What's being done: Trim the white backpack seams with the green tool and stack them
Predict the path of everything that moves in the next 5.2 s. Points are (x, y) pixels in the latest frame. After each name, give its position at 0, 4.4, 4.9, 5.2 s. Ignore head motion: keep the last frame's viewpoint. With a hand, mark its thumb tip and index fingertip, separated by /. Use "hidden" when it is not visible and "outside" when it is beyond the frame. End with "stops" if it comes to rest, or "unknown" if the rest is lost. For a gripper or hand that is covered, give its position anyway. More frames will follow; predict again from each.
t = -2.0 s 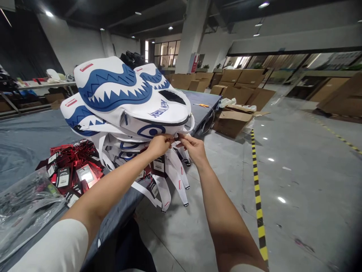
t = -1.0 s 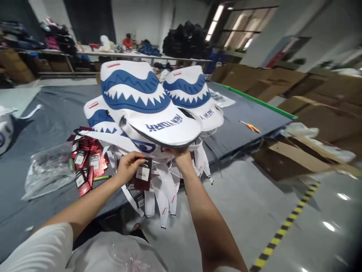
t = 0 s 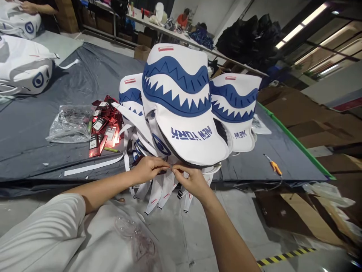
left hand: (166, 168)/(171, 169) (174, 166)/(173, 163) (121, 157)/(117, 146) (103, 153)/(93, 140)

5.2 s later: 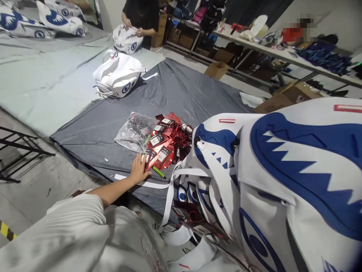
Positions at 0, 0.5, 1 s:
pile of red hang tags: (169, 141) (172, 135) (182, 119)
left hand: (151, 173)/(146, 156) (159, 157)/(162, 147) (178, 130)/(181, 122)

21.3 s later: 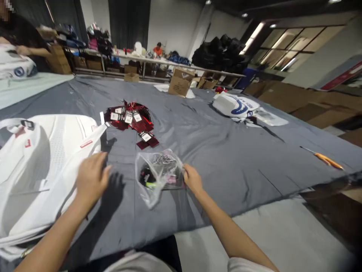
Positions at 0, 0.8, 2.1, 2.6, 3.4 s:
clear plastic bag of small parts: (159, 174) (152, 169) (134, 209) stops
green trimming tool: hidden hidden (141, 194) (138, 212) (133, 236)
white backpack: (44, 178) (44, 178) (47, 251) (30, 253) (55, 259)
left hand: (108, 167)/(104, 155) (149, 178)/(150, 180) outside/(73, 271) outside (93, 186)/(85, 182)
right hand: (183, 174)/(178, 170) (162, 180)/(160, 181) (135, 210)/(136, 189) unknown

